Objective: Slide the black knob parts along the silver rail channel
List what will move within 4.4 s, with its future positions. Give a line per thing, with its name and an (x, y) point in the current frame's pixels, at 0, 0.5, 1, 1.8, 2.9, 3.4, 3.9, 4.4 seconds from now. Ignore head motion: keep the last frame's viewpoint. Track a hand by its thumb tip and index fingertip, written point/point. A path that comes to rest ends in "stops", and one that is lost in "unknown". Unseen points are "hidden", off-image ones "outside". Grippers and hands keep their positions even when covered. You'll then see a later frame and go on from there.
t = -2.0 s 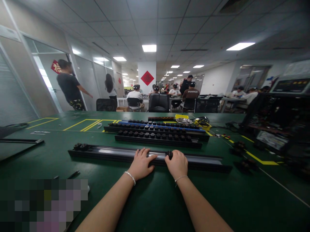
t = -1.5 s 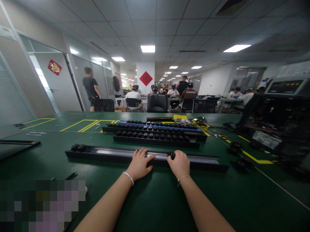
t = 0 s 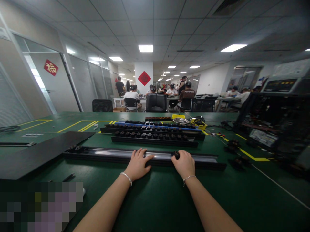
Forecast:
black knob part: (177, 155) (180, 155) (181, 155) (183, 155) (186, 156) (188, 155) (194, 156) (200, 156)
right hand: (175, 155)/(177, 157) (178, 156)/(180, 156) (179, 156)/(180, 157) (181, 156)/(182, 156) (184, 156)/(186, 158) (187, 156)/(188, 158) (193, 156)/(194, 158) (197, 156)/(198, 157)

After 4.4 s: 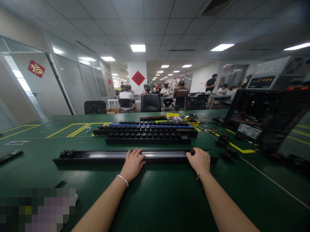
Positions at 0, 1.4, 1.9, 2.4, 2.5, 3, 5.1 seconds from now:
black knob part: (192, 151) (203, 152) (208, 152) (212, 152) (212, 152) (216, 152) hidden
right hand: (190, 152)/(191, 153) (200, 152)/(203, 151) (204, 151)/(206, 152) (207, 151)/(209, 151) (207, 151)/(209, 151) (210, 151)/(213, 152) unknown

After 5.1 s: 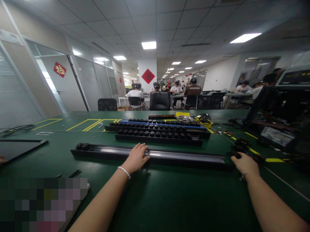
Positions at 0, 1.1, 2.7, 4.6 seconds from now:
black knob part: (86, 147) hidden (94, 146) hidden
left hand: (148, 157)/(148, 148) (90, 146)/(85, 146) (97, 147)/(94, 149) unknown

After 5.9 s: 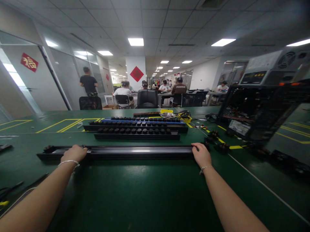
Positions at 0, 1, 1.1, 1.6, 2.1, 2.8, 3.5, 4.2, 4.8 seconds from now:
black knob part: (83, 148) (89, 149) (90, 148) (89, 148) (92, 148) (95, 149) (100, 148) (105, 148) (110, 148)
left hand: (88, 149)/(78, 150) (93, 148)/(84, 151) (93, 148)/(84, 150) (93, 147)/(87, 150) unknown
right hand: (194, 147)/(191, 146) (195, 147)/(191, 145) (196, 147)/(192, 145) (184, 148)/(181, 146) stops

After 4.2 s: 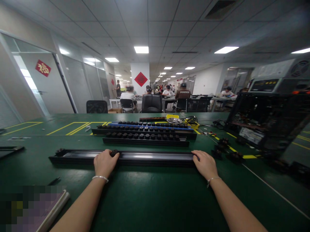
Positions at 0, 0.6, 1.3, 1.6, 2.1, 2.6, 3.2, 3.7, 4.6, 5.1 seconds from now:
black knob part: (114, 153) (118, 153) (122, 153) (123, 153) (125, 153) (129, 154) (131, 154) (133, 154) (138, 154) (141, 154)
left hand: (118, 153)/(112, 154) (123, 153)/(116, 154) (126, 153)/(120, 155) (127, 153)/(121, 155) (128, 154)/(123, 155) (129, 156)/(126, 155) (130, 156)/(128, 154) (129, 156)/(129, 155) (132, 159)/(133, 156) (134, 162)/(137, 157)

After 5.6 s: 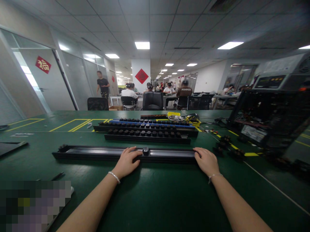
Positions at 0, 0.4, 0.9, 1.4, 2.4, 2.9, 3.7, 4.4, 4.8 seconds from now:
black knob part: (146, 151) (148, 152) (149, 151) (152, 152) (157, 152) (158, 152) (159, 152) (162, 151) (165, 151)
left hand: (138, 161)/(143, 154) (140, 162)/(144, 154) (141, 164)/(146, 154) (143, 165)/(148, 155) (148, 167)/(153, 155) (149, 168)/(154, 155) (148, 158)/(146, 148) stops
right hand: (196, 153)/(193, 150) (193, 153)/(189, 150) (159, 156)/(160, 157) (155, 155)/(157, 149) (155, 152)/(158, 148) (156, 152)/(158, 150) (158, 152)/(160, 150) (161, 152)/(162, 150) (164, 152)/(166, 150)

